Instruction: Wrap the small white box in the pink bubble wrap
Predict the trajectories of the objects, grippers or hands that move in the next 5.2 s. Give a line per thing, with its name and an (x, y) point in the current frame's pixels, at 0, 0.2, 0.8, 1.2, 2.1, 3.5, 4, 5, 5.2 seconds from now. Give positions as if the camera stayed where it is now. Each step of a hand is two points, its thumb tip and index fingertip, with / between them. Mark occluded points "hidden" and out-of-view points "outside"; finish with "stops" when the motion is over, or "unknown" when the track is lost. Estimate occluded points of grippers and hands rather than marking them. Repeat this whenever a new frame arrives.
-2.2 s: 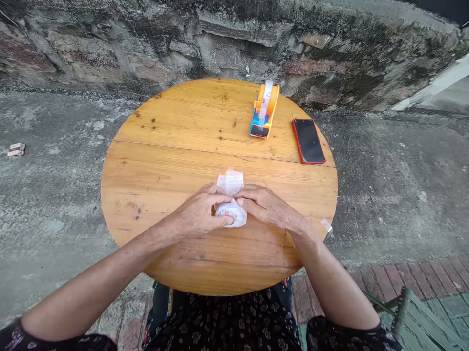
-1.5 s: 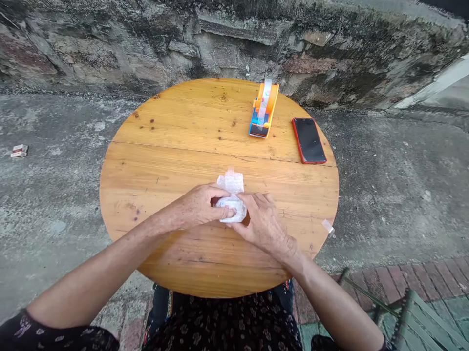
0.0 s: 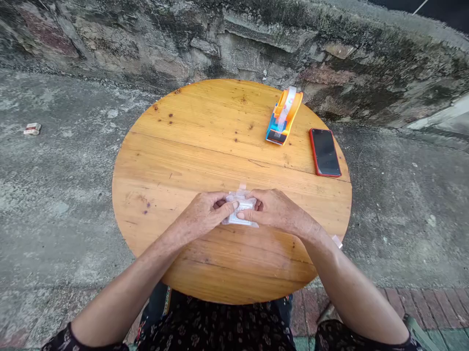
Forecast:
left hand: (238, 203)/(236, 212) (238, 205)/(236, 214) (235, 205)/(234, 200) (238, 206)/(237, 198) (237, 206)/(230, 203) (235, 206)/(234, 203) stops
right hand: (239, 213)/(245, 209) (241, 216)/(245, 204) (251, 224)/(256, 199) (253, 227)/(256, 200) (258, 181)/(262, 193) (248, 186)/(247, 191) (248, 195)/(246, 201) (247, 198)/(247, 211) (251, 204)/(247, 211)

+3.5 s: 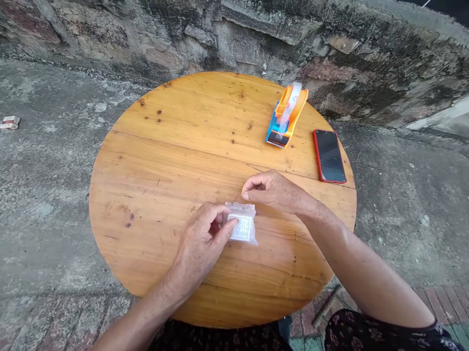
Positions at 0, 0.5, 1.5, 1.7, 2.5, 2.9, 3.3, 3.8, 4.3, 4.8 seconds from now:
short strip of clear tape: (243, 198) (242, 208) hidden hidden (251, 218) (251, 218) (251, 218) (247, 204) (246, 223) (243, 231)
left hand: (231, 220)/(230, 216) (231, 220)/(229, 213) (232, 220)/(232, 211) (232, 219)/(231, 212) (232, 218)/(233, 208) (225, 231)/(218, 202) (227, 231)/(225, 206) (227, 232)/(236, 222) stops
right hand: (246, 196)/(245, 201) (245, 207)/(244, 214) (245, 213)/(245, 226) (249, 218)/(245, 225) (260, 237)/(257, 224) (246, 244)/(260, 202) (254, 241)/(259, 206) (243, 197)/(247, 199) (245, 210)/(246, 215) (247, 213)/(242, 222)

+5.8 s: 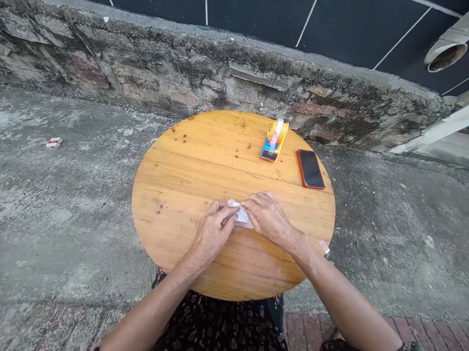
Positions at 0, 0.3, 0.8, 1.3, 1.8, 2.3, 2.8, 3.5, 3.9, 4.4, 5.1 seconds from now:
left hand: (232, 216)/(240, 210) (232, 215)/(240, 210) (232, 216)/(240, 209) (232, 216)/(240, 210) (232, 215)/(240, 209) (233, 216)/(241, 209) (227, 221)/(229, 204) (228, 224)/(232, 218) (230, 225)/(229, 200) (229, 222)/(230, 191) (224, 226)/(227, 224)
right hand: (247, 208)/(240, 208) (250, 205)/(243, 205) (245, 208)/(234, 205) (251, 210)/(240, 200) (258, 211)/(250, 199) (258, 223)/(256, 206) (258, 231)/(256, 225) (253, 224)/(251, 223) (248, 230)/(258, 201) (250, 224)/(251, 197) (254, 224)/(249, 205)

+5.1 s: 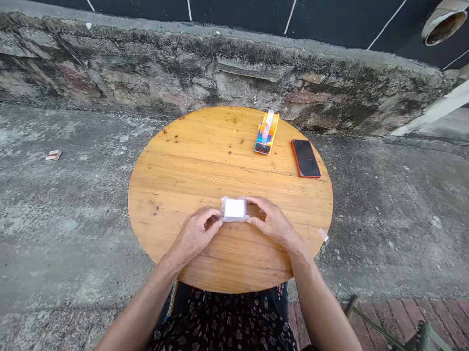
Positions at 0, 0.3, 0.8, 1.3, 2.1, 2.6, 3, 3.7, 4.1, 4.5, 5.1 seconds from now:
small white box: (234, 209) (235, 209) (234, 209) (234, 208) (234, 209) (234, 210) (234, 210) (234, 210) (235, 214) (239, 225) (237, 227)
pink bubble wrap: (234, 210) (235, 211) (233, 210) (233, 209) (232, 210) (234, 211) (234, 211) (234, 211) (235, 212) (239, 223) (237, 224)
left hand: (219, 222)/(222, 220) (221, 223)/(223, 214) (227, 219)/(225, 194) (227, 219)/(221, 193) (227, 223)/(221, 193) (219, 224)/(215, 192) (218, 216)/(209, 191) (223, 216)/(220, 196) (225, 222)/(222, 199) (224, 238)/(228, 217) (223, 239)/(229, 221)
right hand: (249, 218)/(243, 199) (249, 219)/(244, 199) (238, 221)/(234, 196) (236, 220)/(232, 199) (234, 223)/(233, 200) (262, 222)/(260, 212) (260, 226)/(255, 218) (249, 226)/(252, 200) (242, 222)/(237, 206) (244, 240)/(241, 227) (242, 238)/(237, 231)

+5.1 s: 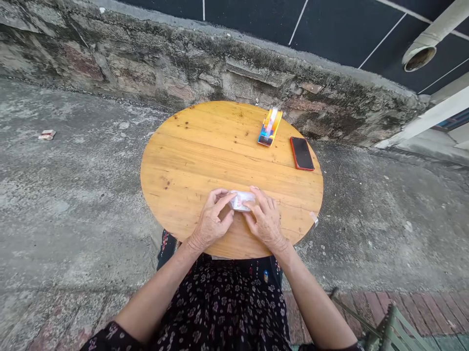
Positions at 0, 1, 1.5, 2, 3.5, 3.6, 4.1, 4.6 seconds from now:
right hand: (247, 211)/(243, 204) (245, 206)/(242, 201) (247, 204)/(245, 204) (251, 200)/(249, 201) (252, 202)/(253, 195) (250, 201)/(250, 195) (266, 204)/(264, 200) (298, 205)/(288, 197)

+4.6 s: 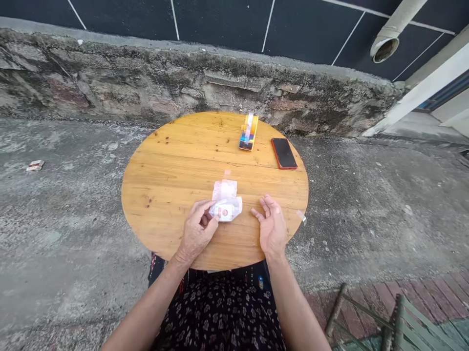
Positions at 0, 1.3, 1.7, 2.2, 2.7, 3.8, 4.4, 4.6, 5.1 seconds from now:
right hand: (277, 207)/(268, 199) (279, 207)/(268, 198) (278, 207)/(269, 199) (279, 208)/(268, 199) (279, 208)/(267, 199) (235, 202)/(233, 206) (254, 211)/(253, 206) (242, 202)/(240, 198) (250, 204)/(248, 209)

